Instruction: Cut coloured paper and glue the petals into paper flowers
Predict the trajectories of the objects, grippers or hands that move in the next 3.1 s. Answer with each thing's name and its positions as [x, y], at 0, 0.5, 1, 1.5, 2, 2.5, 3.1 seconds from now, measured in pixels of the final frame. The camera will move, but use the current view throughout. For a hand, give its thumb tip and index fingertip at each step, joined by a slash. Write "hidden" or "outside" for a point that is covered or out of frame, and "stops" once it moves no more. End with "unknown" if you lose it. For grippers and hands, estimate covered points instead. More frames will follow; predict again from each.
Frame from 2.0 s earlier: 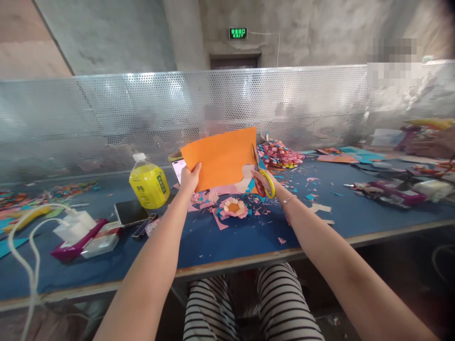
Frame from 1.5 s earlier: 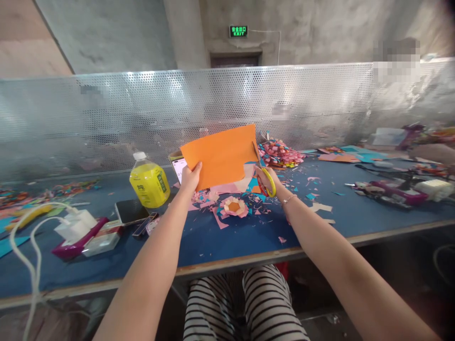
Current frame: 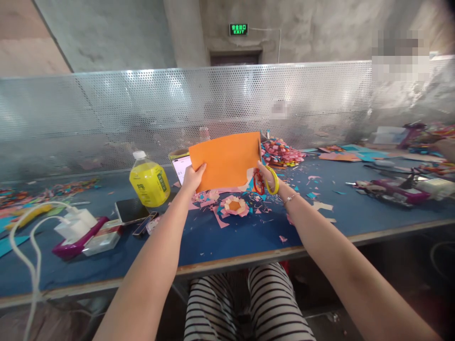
orange paper sheet: [225, 160] [227, 163] [228, 164] [230, 167] [230, 167] [231, 169] [233, 172]
left hand: [205, 164]/[204, 161] [206, 165]/[205, 162] [207, 166]/[207, 164] [209, 167]/[210, 168] [210, 167]/[210, 168] [211, 169]/[211, 170] [211, 170]/[212, 171]

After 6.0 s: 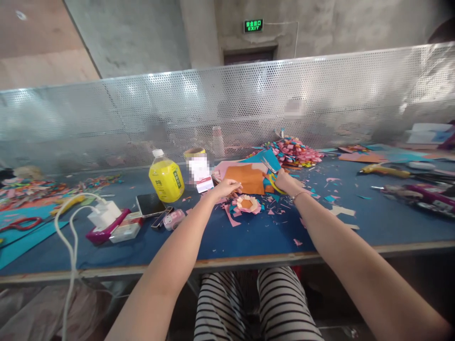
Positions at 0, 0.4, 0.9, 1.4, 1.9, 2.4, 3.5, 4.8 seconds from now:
yellow-handled scissors: hidden [271, 179] [279, 175] [277, 171] [261, 173] [270, 171] [265, 184] hidden
small orange paper strip: hidden hidden hidden [241, 177] [242, 165] [226, 160] [242, 168] [235, 172]
left hand: [241, 184]/[242, 189] [243, 186]/[243, 191] [240, 182]/[242, 188] [243, 182]/[244, 179] [240, 169]/[245, 165] [224, 164]/[226, 155] [241, 171]/[245, 165] [236, 174]/[238, 172]

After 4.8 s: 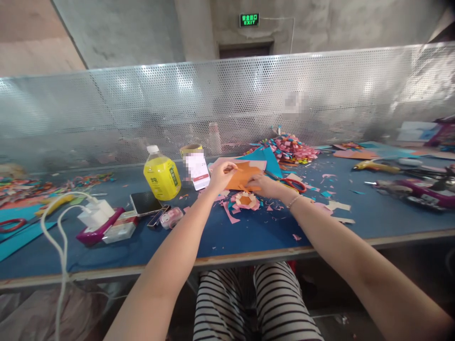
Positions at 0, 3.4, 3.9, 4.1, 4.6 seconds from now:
yellow hot glue gun: [370, 166] [294, 138] [262, 166] stops
left hand: [235, 170]/[236, 168] [238, 172]/[235, 172] [238, 179]/[236, 178] stops
right hand: [251, 191]/[245, 190] [283, 151]/[287, 148] [262, 175]/[270, 170] stops

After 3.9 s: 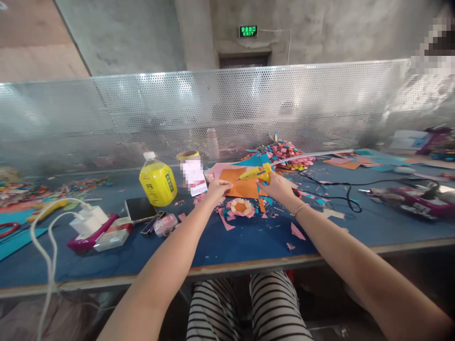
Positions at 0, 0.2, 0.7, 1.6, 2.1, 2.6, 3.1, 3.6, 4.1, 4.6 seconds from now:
small orange paper strip: [232, 183] [232, 183] [232, 184] [233, 179] [230, 173] [244, 178] [245, 177] stops
yellow hot glue gun: [258, 172] [258, 173] [257, 174] [257, 173] [268, 183] [278, 183] stops
left hand: [234, 186]/[232, 185] [234, 187]/[233, 186] [236, 187]/[233, 187] [234, 181]/[232, 181] [231, 174]/[229, 174] [244, 178]/[240, 179] [246, 179]/[243, 181] [249, 181]/[244, 182] [248, 182]/[247, 183] [250, 183]/[249, 183]
right hand: [258, 181]/[266, 176] [260, 182]/[267, 176] [261, 182]/[267, 175] [260, 183]/[267, 175] [271, 183]/[271, 182] [248, 185]/[243, 185] [249, 182]/[249, 183] stops

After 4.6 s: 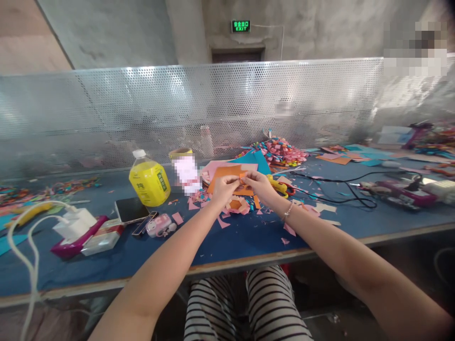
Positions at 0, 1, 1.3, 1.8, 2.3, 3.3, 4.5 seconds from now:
small orange paper strip: [242, 176] [243, 175] [243, 175] [243, 177] [243, 177] [231, 176] [234, 177]
yellow hot glue gun: [272, 179] [272, 179] [272, 179] [272, 179] [269, 178] [266, 178] [256, 166]
left hand: [244, 180]/[243, 181] [243, 181]/[241, 182] [244, 182]/[242, 184] [244, 182]/[244, 183] [247, 184]/[245, 185] [232, 179]/[228, 179] [237, 182]/[233, 182]
right hand: [241, 178]/[244, 180] [246, 175]/[247, 176] [246, 175]/[248, 176] [246, 176]/[247, 176] [246, 177]/[246, 179] [268, 183]/[272, 178] [262, 173]/[266, 170]

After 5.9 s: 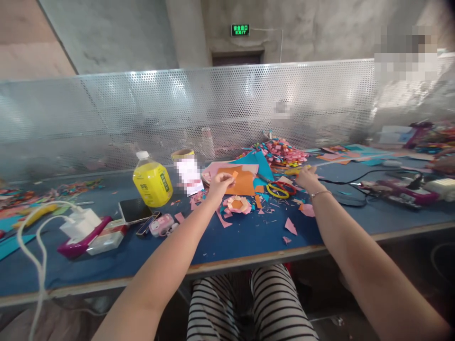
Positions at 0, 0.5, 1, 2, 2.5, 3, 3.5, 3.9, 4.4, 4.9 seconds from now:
small orange paper strip: [234, 175] [239, 173] [242, 174] [258, 174] [259, 174] [255, 175] [255, 174] [249, 177] stops
pink paper flower with orange centre: [237, 205] [237, 205] [237, 205] [237, 203] [241, 201] [237, 179] [227, 171] [227, 174] [233, 174] [234, 176]
left hand: [236, 177]/[232, 178] [237, 175]/[235, 175] [243, 176]/[240, 176] [234, 195]/[229, 196] [240, 198]/[238, 192] [234, 179]/[230, 170] [224, 166]/[221, 167] [224, 167]/[222, 167] [229, 167]/[228, 166] [230, 169]/[229, 167]
right hand: [293, 176]/[298, 171] [244, 176]/[248, 178] [244, 175]/[247, 176] [258, 169]/[264, 171] [262, 167]/[269, 169] [262, 171]/[267, 171] [258, 172]/[264, 172] [251, 178]/[255, 176] [246, 181]/[250, 179] [247, 181]/[251, 175]

